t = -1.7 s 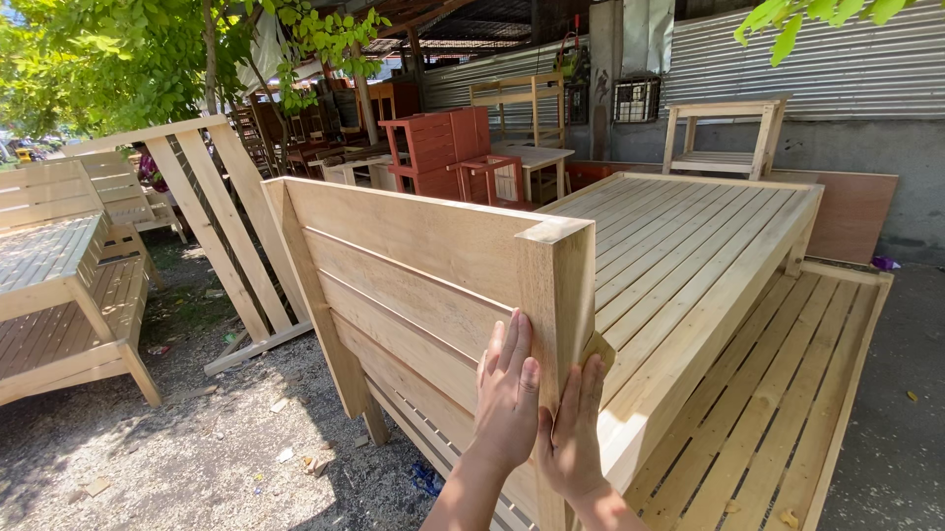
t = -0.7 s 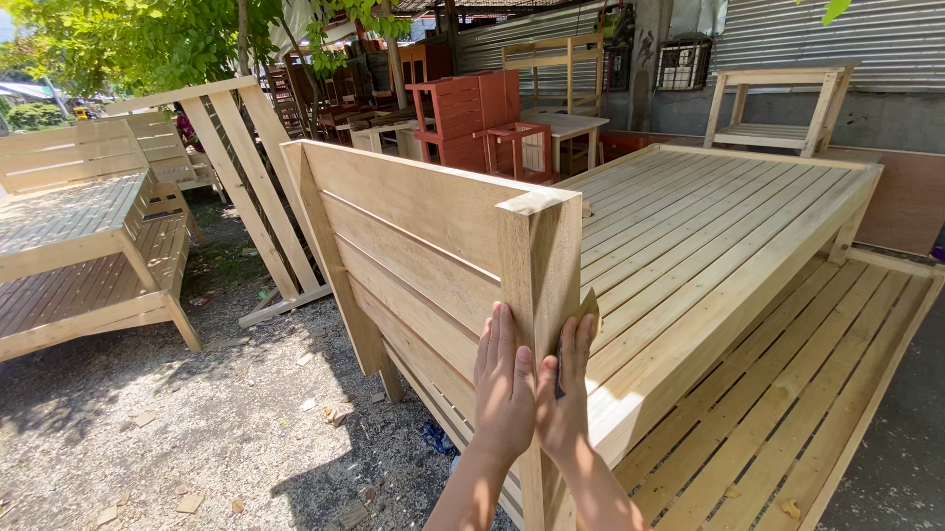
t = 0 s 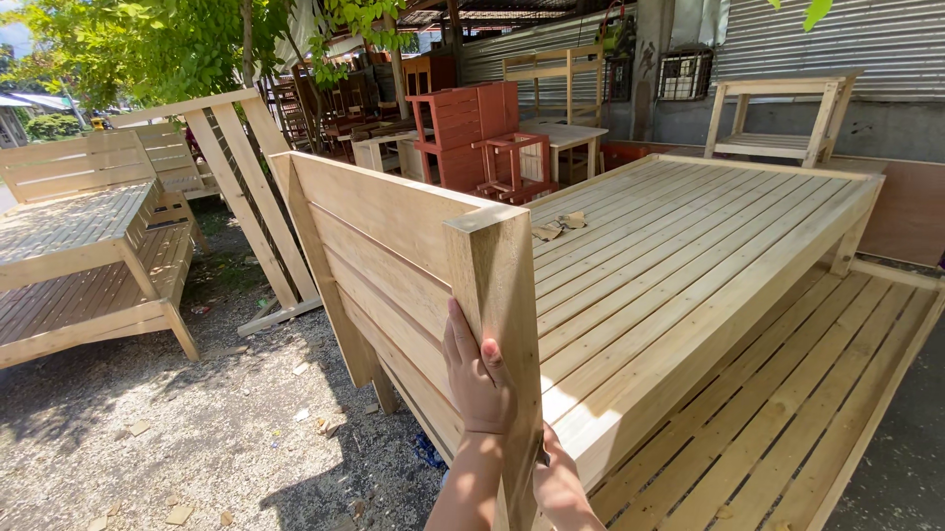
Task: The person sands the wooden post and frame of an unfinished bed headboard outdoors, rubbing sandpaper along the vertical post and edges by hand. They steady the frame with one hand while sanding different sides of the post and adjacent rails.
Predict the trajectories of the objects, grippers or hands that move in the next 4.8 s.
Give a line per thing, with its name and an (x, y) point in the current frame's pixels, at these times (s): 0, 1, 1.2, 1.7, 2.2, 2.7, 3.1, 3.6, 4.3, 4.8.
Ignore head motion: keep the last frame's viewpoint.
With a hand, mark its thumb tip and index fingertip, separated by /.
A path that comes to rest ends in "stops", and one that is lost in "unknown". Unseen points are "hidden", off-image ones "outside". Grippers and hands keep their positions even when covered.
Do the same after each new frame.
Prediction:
folded tan sandpaper sheet: (542, 447) (556, 421) (577, 311) (575, 363) (563, 389) (566, 403) (570, 339) (577, 302) (571, 391) (575, 351)
left hand: (488, 342)/(450, 304) (473, 368)/(466, 331) (473, 362)/(468, 328) (480, 368)/(475, 335) (476, 363)/(469, 327) (473, 370)/(466, 334) (480, 376)/(474, 340) stops
right hand: (539, 453)/(533, 406) (512, 454)/(564, 420) (517, 374)/(555, 340) (517, 413)/(556, 381) (514, 424)/(524, 391) (515, 443)/(531, 404) (517, 396)/(546, 365) (520, 367)/(555, 331) (523, 435)/(560, 404) (522, 406)/(553, 372)

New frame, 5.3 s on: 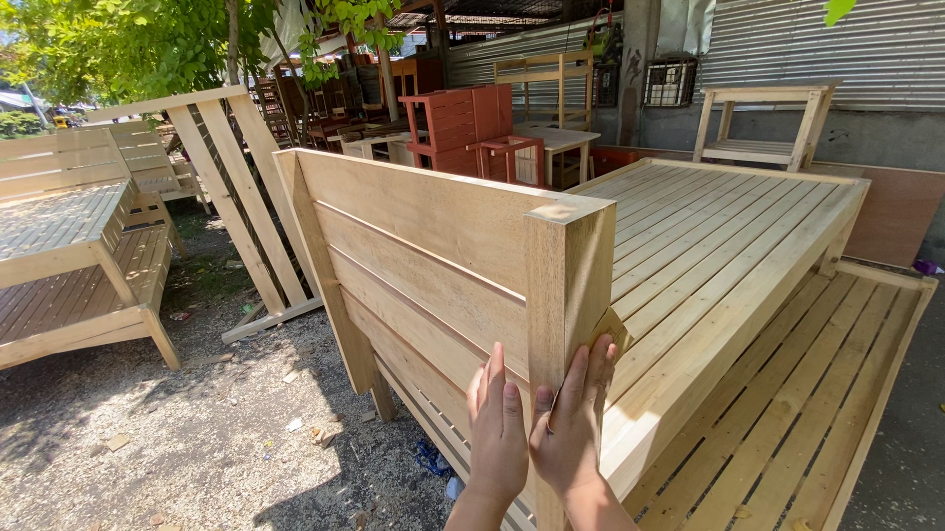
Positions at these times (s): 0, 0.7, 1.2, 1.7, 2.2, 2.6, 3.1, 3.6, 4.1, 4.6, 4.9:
folded tan sandpaper sheet: (605, 336) (601, 390) (609, 349) (615, 333) (608, 384) (597, 492) (603, 445) (593, 478) (598, 472) (595, 470) (601, 434)
left hand: (506, 383)/(497, 349) (515, 402)/(504, 367) (512, 395)/(503, 360) (513, 403)/(505, 365) (511, 414)/(504, 378) (511, 427)/(503, 388) (500, 429)/(497, 393) (499, 423)/(494, 391) (511, 413)/(506, 383) (519, 406)/(515, 379) (499, 416)/(496, 387)
right hand: (545, 396)/(587, 360) (544, 437)/(586, 402) (545, 403)/(586, 366) (546, 384)/(592, 347) (544, 412)/(594, 375) (560, 504)/(607, 453) (555, 484)/(596, 441) (582, 499)/(601, 440) (569, 481)/(592, 441) (578, 469)/(597, 435) (581, 435)/(606, 405)

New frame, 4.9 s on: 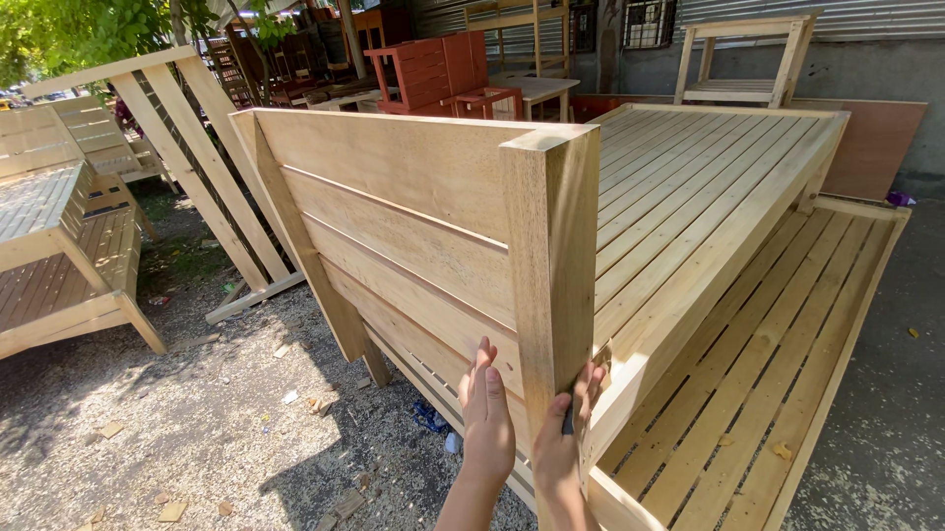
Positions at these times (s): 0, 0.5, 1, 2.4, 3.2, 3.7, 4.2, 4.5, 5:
folded tan sandpaper sheet: (591, 379) (603, 312) (601, 265) (618, 276) (613, 229) (632, 272) (622, 334) (634, 334) (617, 377)
left hand: (490, 370)/(485, 342) (506, 336)/(522, 316) (491, 300)/(521, 285) (571, 251)/(585, 216) (549, 257)/(572, 231) (553, 259)/(572, 236) (552, 281)/(573, 254) (553, 283)/(574, 258) (552, 303)/(543, 259)
right hand: (571, 381)/(595, 351) (546, 342)/(590, 304) (537, 328)/(584, 286) (582, 281)/(638, 229) (580, 246)/(631, 185) (604, 312)/(641, 271) (609, 349)/(634, 310) (622, 349)/(636, 311) (610, 380)/(638, 346)

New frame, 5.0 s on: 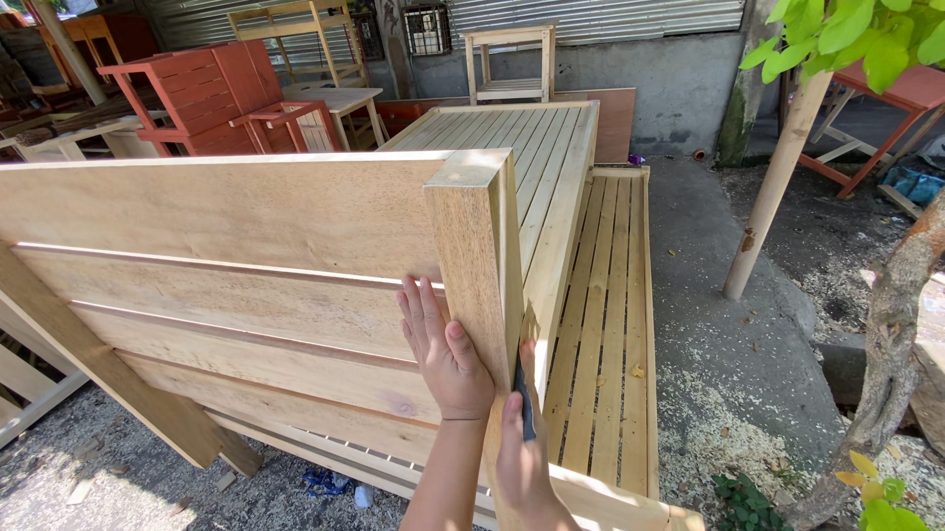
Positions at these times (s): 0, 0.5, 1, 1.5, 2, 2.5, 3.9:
folded tan sandpaper sheet: (524, 369) (528, 399) (538, 385) (533, 430) (534, 451) (539, 424) (533, 377)
left hand: (451, 321)/(424, 278) (447, 344)/(429, 299) (449, 364)/(431, 316) (447, 379)/(432, 332) (449, 394)/(436, 347) (449, 401)/(435, 353) (458, 389)/(438, 347)
right hand: (521, 375)/(530, 334) (524, 395)/(533, 354) (535, 407)/(529, 370) (532, 437)/(533, 405) (532, 443)/(530, 426) (535, 435)/(533, 406) (504, 455)/(534, 397)

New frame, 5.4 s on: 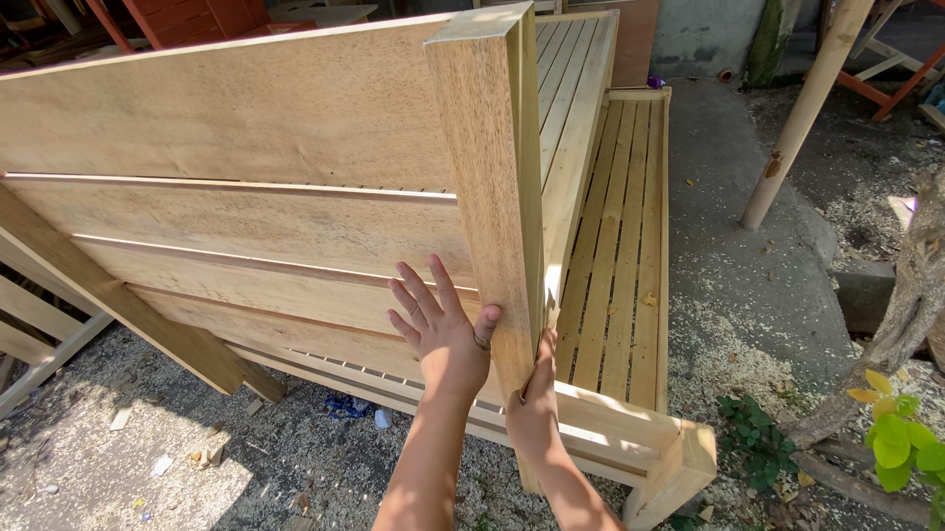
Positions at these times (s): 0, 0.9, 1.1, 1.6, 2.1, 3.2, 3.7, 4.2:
folded tan sandpaper sheet: (548, 327) (535, 233) (541, 308) (545, 339) (551, 352) (537, 351) stops
left hand: (503, 308)/(431, 260) (495, 298)/(420, 255) (497, 296)/(422, 255) (497, 302)/(427, 260) (514, 326)/(449, 277) (515, 360)/(452, 324) unknown
right hand: (512, 370)/(548, 321) (512, 312)/(541, 248) (512, 348)/(539, 291) (515, 370)/(521, 327) (521, 384)/(549, 341) (504, 395)/(535, 347) (510, 394)/(539, 347) (516, 390)/(543, 348)

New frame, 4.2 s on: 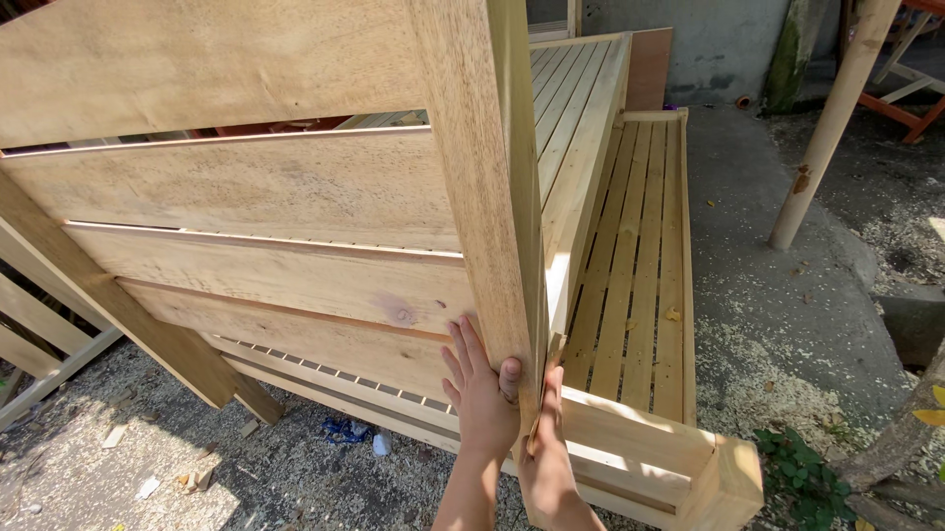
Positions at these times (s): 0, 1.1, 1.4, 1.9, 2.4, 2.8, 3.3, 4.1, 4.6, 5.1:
folded tan sandpaper sheet: (551, 366) (521, 311) (512, 230) (514, 254) (510, 234) (508, 197) (512, 260) (520, 294) (539, 431) (534, 362)
left hand: (516, 357)/(460, 322) (488, 291)/(473, 254) (495, 295)/(499, 258) (492, 291)/(483, 256) (463, 293)/(464, 255) (469, 296)/(471, 258) (465, 295)/(461, 257) (478, 311)/(467, 272) (491, 327)/(469, 288) (500, 333)/(488, 290)
right hand: (524, 408)/(554, 363) (505, 376)/(507, 335) (489, 309)/(505, 257) (503, 307)/(512, 266) (498, 297)/(509, 251) (497, 267)/(512, 227) (498, 307)/(511, 265) (500, 334)/(508, 297) (516, 439)/(521, 406) (520, 392)/(527, 361)

